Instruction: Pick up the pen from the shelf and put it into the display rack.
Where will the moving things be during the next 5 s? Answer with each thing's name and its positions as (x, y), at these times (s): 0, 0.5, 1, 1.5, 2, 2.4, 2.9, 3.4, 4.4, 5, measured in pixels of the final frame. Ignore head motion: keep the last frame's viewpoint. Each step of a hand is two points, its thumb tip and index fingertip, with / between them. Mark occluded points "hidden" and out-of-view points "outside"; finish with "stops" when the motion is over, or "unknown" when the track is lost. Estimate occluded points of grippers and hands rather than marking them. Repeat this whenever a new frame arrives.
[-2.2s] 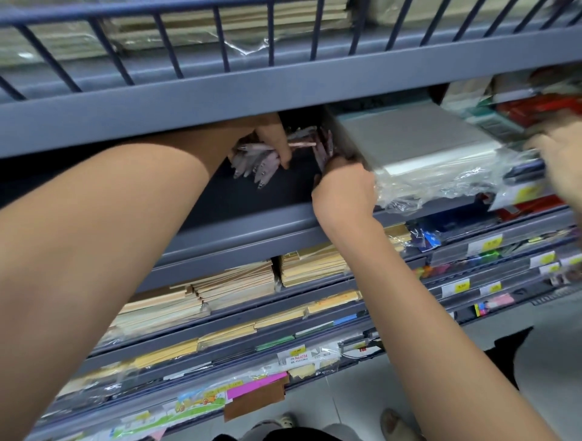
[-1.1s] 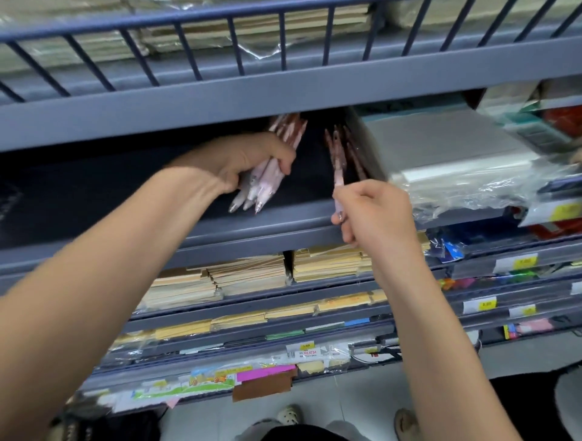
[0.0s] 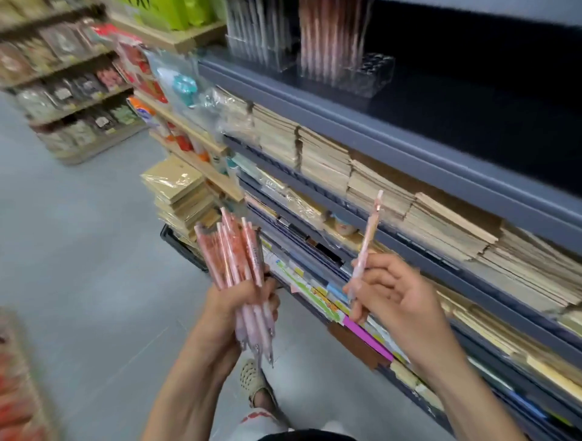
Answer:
bunch of pink and grey pens: (241, 286) (157, 172) (219, 110) (241, 91) (245, 93) (244, 95) (245, 98) (246, 94) (254, 96) (252, 101)
pink pen: (366, 246) (228, 132) (318, 65) (348, 26) (354, 43) (349, 48) (346, 45) (318, 24) hidden hidden
pink pen: hidden hidden hidden hidden hidden hidden hidden hidden (355, 41) (347, 30)
left hand: (265, 301)/(273, 274) (170, 179)/(184, 173) (225, 116)/(244, 116) (243, 96)/(266, 100) (243, 99)/(270, 102) (241, 103)/(268, 106) (242, 105)/(268, 108) (248, 107)/(264, 103) (256, 102)/(279, 105) (255, 107)/(275, 108)
right hand: (349, 287)/(351, 272) (232, 158)/(234, 161) (321, 82)/(321, 81) (358, 40)/(357, 32) (364, 37)/(374, 45) (359, 33)/(372, 38) (357, 38)/(366, 48) (276, 66)/(279, 67) (378, 34)/(386, 26) (377, 15)/(369, 9)

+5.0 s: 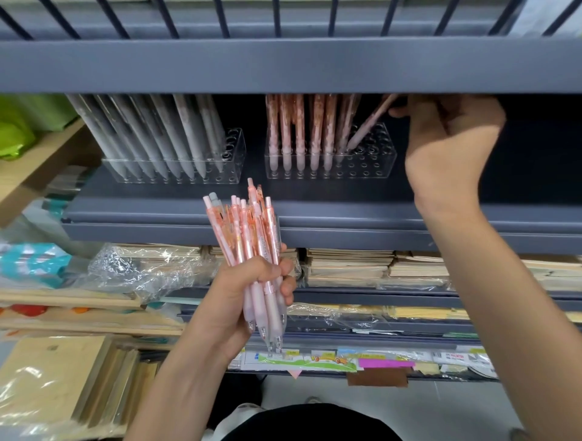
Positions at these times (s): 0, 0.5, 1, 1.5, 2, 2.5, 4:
bunch of pink and grey pens: (254, 266) (236, 267) (236, 271) (242, 276) (270, 279) (272, 269) (265, 280)
pink pen: (373, 120) (346, 132) stops
pink pen: hidden hidden (255, 231) (284, 229) (437, 143) (379, 108) hidden
left hand: (283, 281)/(284, 250) (263, 283)/(272, 255) (258, 300)/(279, 267) (266, 296)/(294, 275) (297, 297)/(314, 269) (298, 288)/(312, 259) (293, 295)/(306, 278)
right hand: (413, 94)/(406, 91) (356, 90)/(354, 82) (270, 178)/(267, 180) (294, 176)/(287, 184) (456, 133)/(479, 122) (408, 94)/(402, 95) (340, 219)/(337, 212)

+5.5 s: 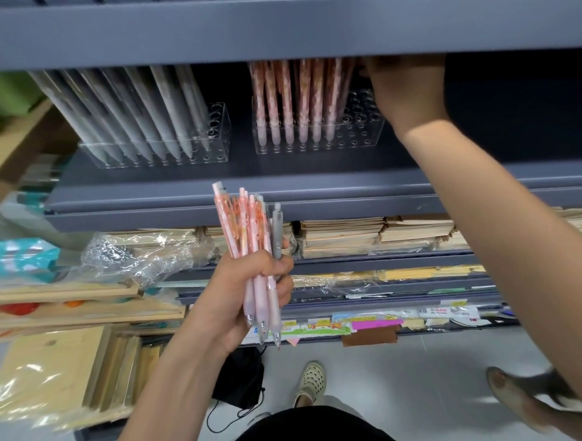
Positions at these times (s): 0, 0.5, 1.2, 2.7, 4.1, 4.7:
bunch of pink and grey pens: (256, 262) (268, 294) (283, 339) (262, 299) (193, 325) (156, 330)
pink pen: hidden (249, 265) (267, 296) (350, 87) hidden hidden
grey pen: (277, 238) (296, 265) (316, 313) (287, 271) (251, 299) (195, 114)
pink pen: hidden hidden hidden hidden (212, 311) (171, 311)
left hand: (289, 278)/(288, 247) (298, 322)/(305, 291) (309, 370)/(320, 338) (291, 321)/(304, 287) (221, 324)/(229, 301) (178, 328)/(191, 299)
right hand: (366, 46)/(364, 44) (245, 225)/(240, 211) (263, 250)/(269, 247) (362, 31)/(366, 37) (266, 261)/(260, 236) (201, 62)/(220, 74)

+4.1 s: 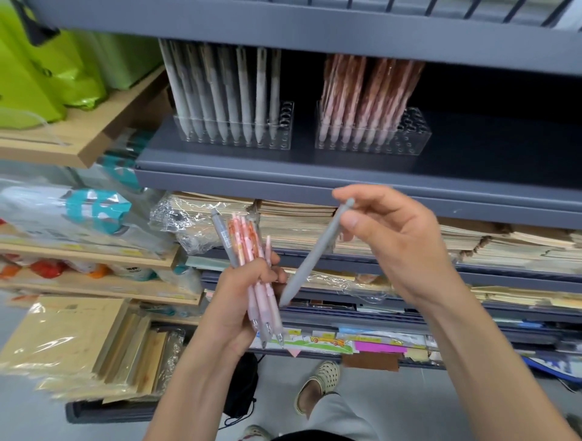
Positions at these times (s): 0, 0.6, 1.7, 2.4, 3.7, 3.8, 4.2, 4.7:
bunch of pink and grey pens: (252, 277) (217, 279) (197, 278) (197, 292) (277, 274) (287, 271) (300, 263) (324, 263)
grey pen: (316, 253) (292, 100) (274, 96) stops
pink pen: (269, 268) (233, 265) (214, 266) (214, 280) (299, 268) (310, 260) (364, 237) (379, 221)
left hand: (278, 279)/(283, 264) (238, 278)/(247, 259) (218, 279)/(228, 260) (218, 294)/(229, 273) (305, 288)/(317, 262) (311, 281)/(330, 257) (325, 270)/(328, 256) (349, 273)/(346, 266)
right hand: (339, 218)/(337, 197) (309, 59)/(315, 72) (277, 39)/(297, 42) (262, 52)/(280, 54) (302, 244)/(304, 244) (313, 239)/(315, 239) (391, 207)/(387, 206) (380, 218)/(381, 211)

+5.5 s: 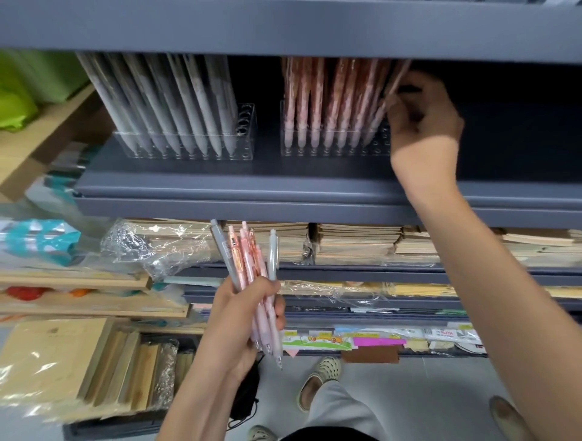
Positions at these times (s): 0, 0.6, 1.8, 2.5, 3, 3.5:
bunch of pink and grey pens: (253, 291) (239, 298) (192, 297) (169, 273) (175, 275) (171, 278)
grey pen: (273, 268) (267, 278) (277, 166) (256, 83) (241, 90) (225, 98)
grey pen: hidden (239, 248) (197, 250) (197, 236) stops
left hand: (282, 289)/(272, 275) (270, 293)/(268, 282) (219, 283)/(218, 270) (203, 260)/(198, 249) (195, 263)/(202, 259) (188, 261)/(197, 254)
right hand: (399, 101)/(404, 75) (413, 121)/(413, 90) (281, 156)/(274, 146) (259, 76)/(267, 78) unknown

